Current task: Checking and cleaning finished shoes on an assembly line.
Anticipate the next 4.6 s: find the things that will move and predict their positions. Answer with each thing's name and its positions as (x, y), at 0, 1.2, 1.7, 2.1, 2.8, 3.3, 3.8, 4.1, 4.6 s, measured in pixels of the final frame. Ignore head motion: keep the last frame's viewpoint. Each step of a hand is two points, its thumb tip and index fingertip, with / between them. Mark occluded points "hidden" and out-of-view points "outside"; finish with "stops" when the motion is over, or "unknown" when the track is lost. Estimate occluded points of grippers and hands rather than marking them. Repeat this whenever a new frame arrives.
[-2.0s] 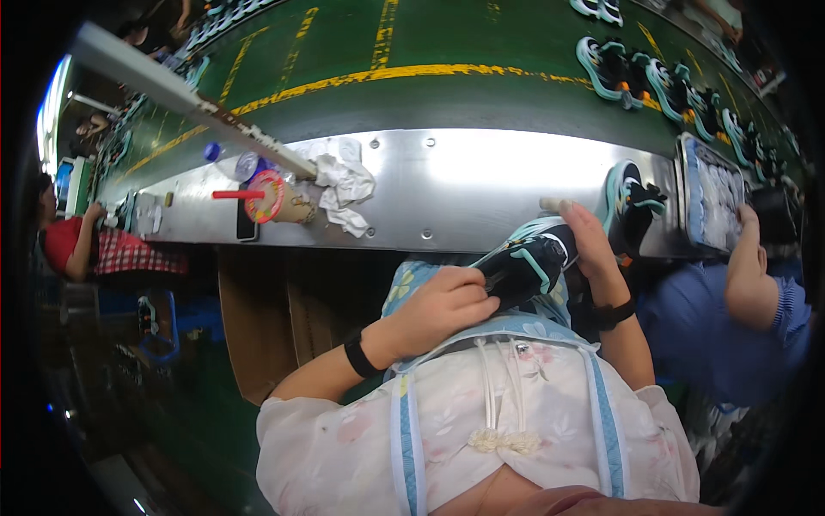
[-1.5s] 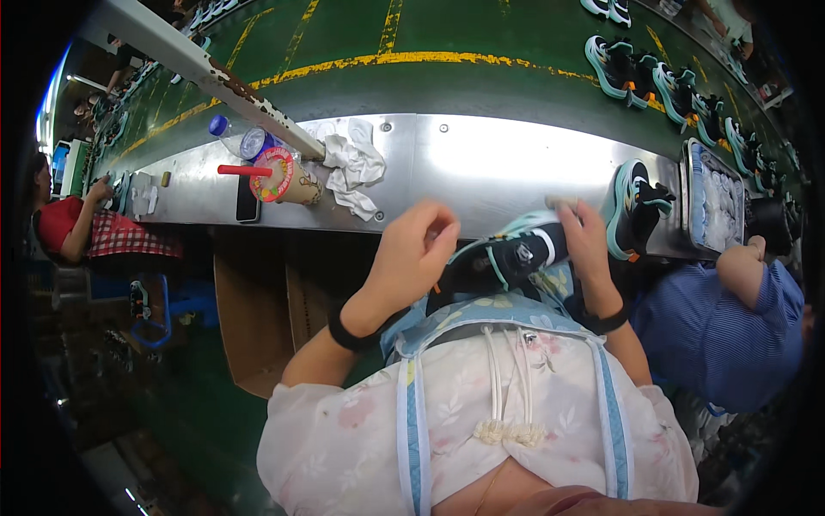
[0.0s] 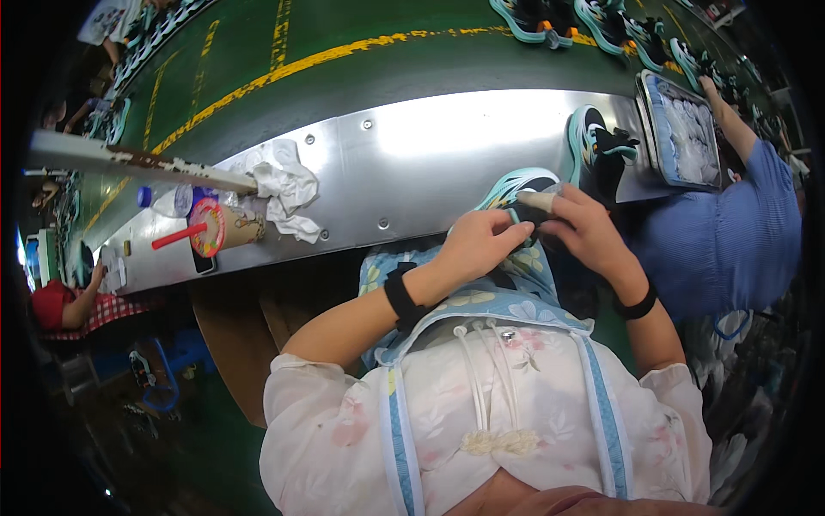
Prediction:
black and mint sneaker: (520, 203) (525, 189) (520, 180) (514, 175) (529, 167) (533, 167) stops
left hand: (526, 227)/(515, 236) (496, 245)/(517, 238) (519, 225)/(516, 240) (530, 228)/(526, 243) (517, 231)/(516, 247) (519, 231)/(520, 248) (519, 233)/(521, 248) (521, 232)/(522, 247) (522, 219)/(524, 243)
right hand: (546, 229)/(530, 193) (544, 237)/(514, 192) (543, 217)/(524, 191) (545, 211)/(543, 186) (539, 217)/(535, 186) (533, 221)/(534, 189) (541, 225)/(534, 192) (540, 217)/(542, 187) (537, 219)/(527, 193)

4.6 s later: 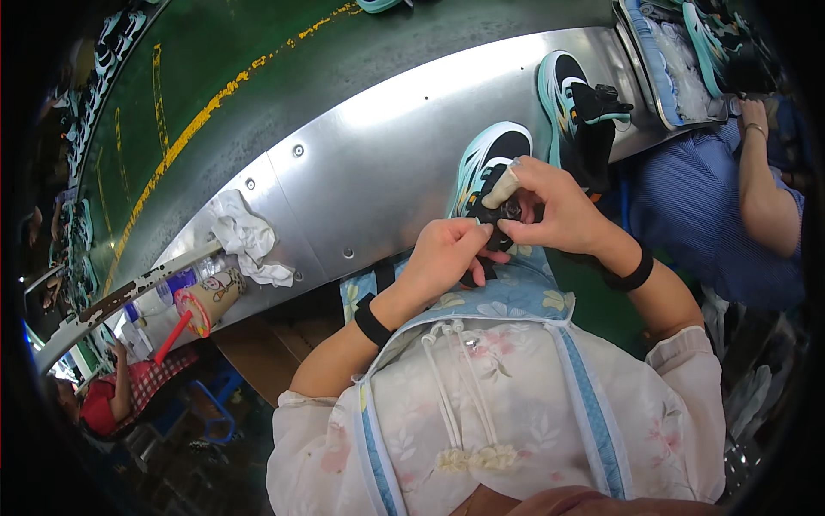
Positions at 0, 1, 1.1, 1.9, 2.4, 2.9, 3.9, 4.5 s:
black and mint sneaker: (491, 183) (288, 29) (251, 28) (221, 69) stops
black and mint sneaker: (579, 119) (581, 128) (577, 130) (516, 176) (520, 178) (512, 171) (514, 156) (515, 153)
left hand: (490, 224)/(497, 247) (361, 129)/(347, 114) (310, 89)/(295, 79) (508, 243)/(511, 242) (498, 202)/(495, 223) (505, 215)/(509, 229) (510, 213)/(515, 225) (516, 213)/(519, 227)
right hand: (507, 226)/(490, 196) (582, 200)/(591, 178) (579, 199)/(588, 178) (541, 203)/(517, 148) (533, 212)/(508, 177) (527, 211)/(517, 173) (525, 200)/(518, 161) (524, 202)/(523, 169)

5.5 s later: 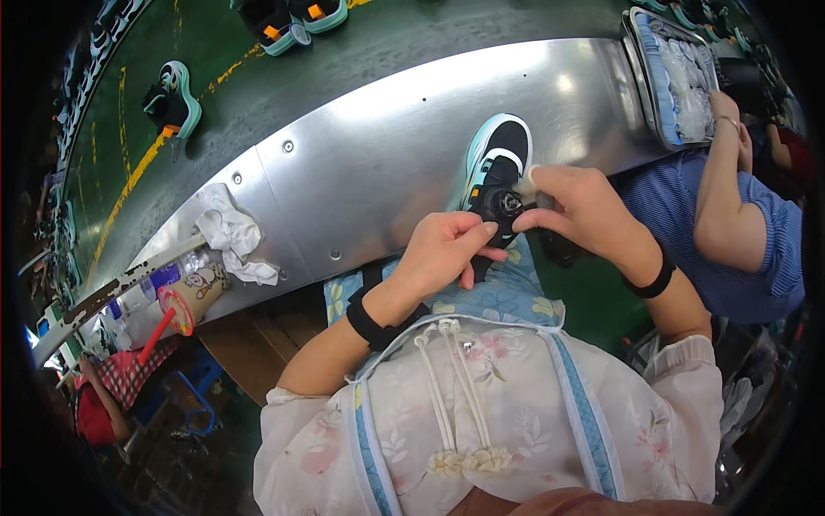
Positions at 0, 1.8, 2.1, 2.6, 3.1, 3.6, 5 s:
black and mint sneaker: (496, 178) (158, 118) stops
black and mint sneaker: (269, 26) (480, 136) (483, 158) (458, 211) (457, 210) (462, 226) (445, 199)
black and mint sneaker: (318, 12) (558, 152) (554, 171) (562, 140) stops
left hand: (494, 225)/(497, 246) (518, 238)/(528, 215) (498, 256)/(509, 203) (432, 286)/(445, 275) (454, 267)/(454, 268) (436, 240)/(438, 243) (465, 253)/(470, 264)
right hand: (522, 223)/(529, 189) (561, 209)/(555, 202) (560, 224)/(577, 183) (603, 191)/(606, 146) (495, 236)/(452, 205) (493, 246)/(460, 229) (479, 236)/(478, 204)

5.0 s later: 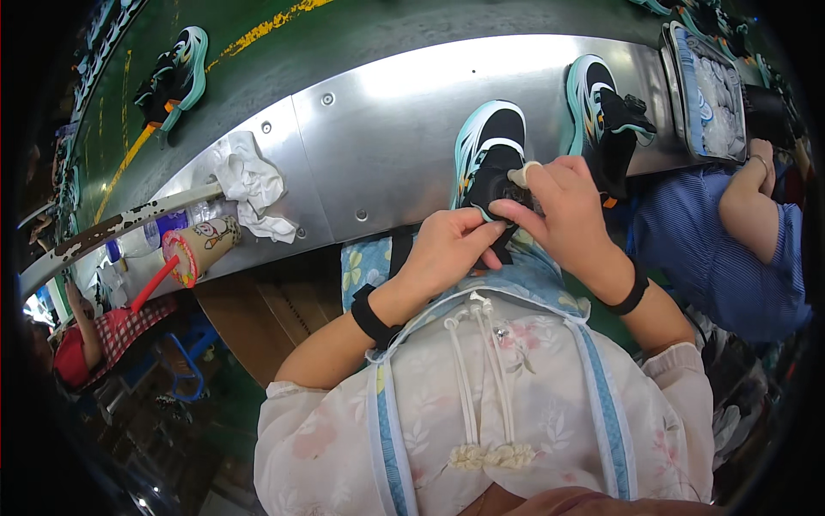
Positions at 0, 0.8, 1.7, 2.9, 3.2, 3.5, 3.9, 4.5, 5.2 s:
black and mint sneaker: (490, 165) (495, 163) (496, 166) (501, 158) (504, 161) (204, 12) (195, 64) stops
black and mint sneaker: (605, 124) (605, 124) (605, 124) (605, 124) (605, 124) (605, 126) (552, 142) (539, 157) (545, 160)
left hand: (499, 227)/(501, 240) (498, 226)/(502, 238) (501, 220)/(499, 244) (503, 215)/(501, 238) (469, 219)/(475, 194) (217, 35)/(208, 32) (379, 89)/(374, 65) (498, 157)/(499, 140) (506, 152)/(506, 141)
right hand: (515, 210)/(519, 177) (512, 221)/(521, 188) (519, 215)/(500, 176) (529, 215)/(526, 176) (620, 191)/(624, 147) (607, 208)/(613, 162) (511, 218)/(526, 187) (556, 196)/(538, 160) (567, 190)/(553, 162)

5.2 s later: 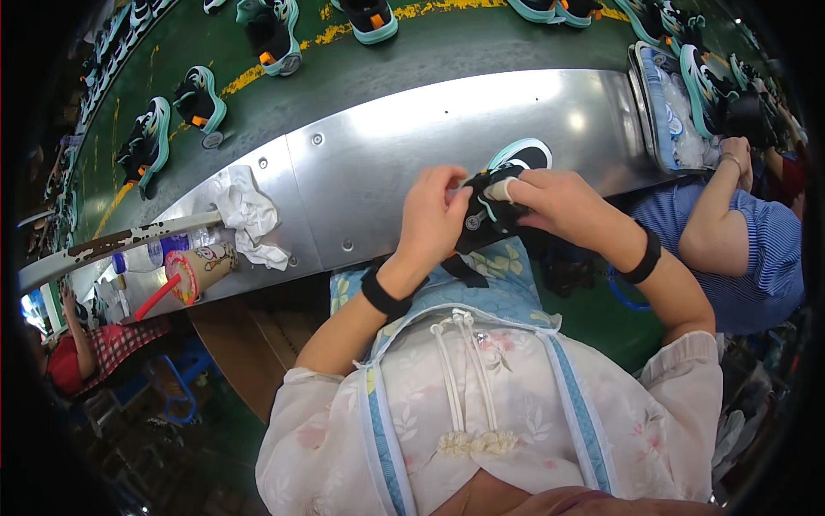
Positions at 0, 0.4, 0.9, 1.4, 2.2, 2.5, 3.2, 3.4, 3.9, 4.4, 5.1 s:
black and mint sneaker: (500, 193) (504, 189) (508, 186) (518, 184) (536, 179) (539, 179) (550, 174) (548, 175) (531, 218) (236, 25) (212, 58)
left hand: (466, 188)/(467, 178) (492, 225)/(497, 237) (494, 226)/(501, 238) (505, 226)/(508, 237) unknown
right hand: (526, 220)/(508, 195) (515, 222)/(503, 187) (514, 233)/(519, 202) (525, 215)/(528, 184) (532, 227)/(535, 195) (543, 218)/(538, 180) (541, 203)/(534, 173) (564, 215)/(548, 174) (575, 199)/(569, 163) (563, 185)/(546, 166) (375, 48)/(348, 14)

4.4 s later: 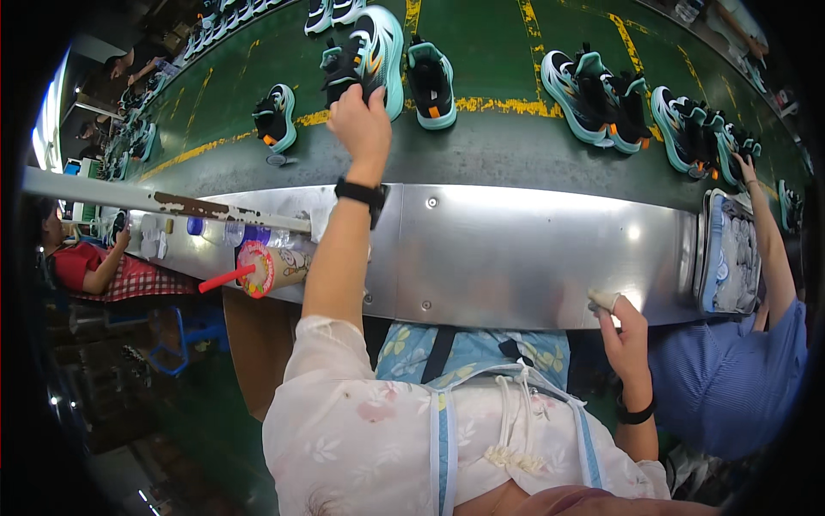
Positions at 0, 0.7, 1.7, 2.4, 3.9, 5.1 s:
black and mint sneaker: (363, 64) (329, 81) (392, 111) stops
black and mint sneaker: (382, 82) (382, 82) (552, 316) (552, 313) (562, 299) (566, 297)
left hand: (382, 89)/(368, 95) (342, 98)/(329, 94) (506, 348)/(520, 336) (520, 305)/(525, 296) (548, 342)/(544, 347) (556, 342)/(549, 354)
right hand: (605, 310)/(597, 291) (487, 140)/(471, 97) (637, 339)/(649, 308) (557, 345)/(548, 305) (561, 342)/(569, 316) (567, 335)/(579, 315)

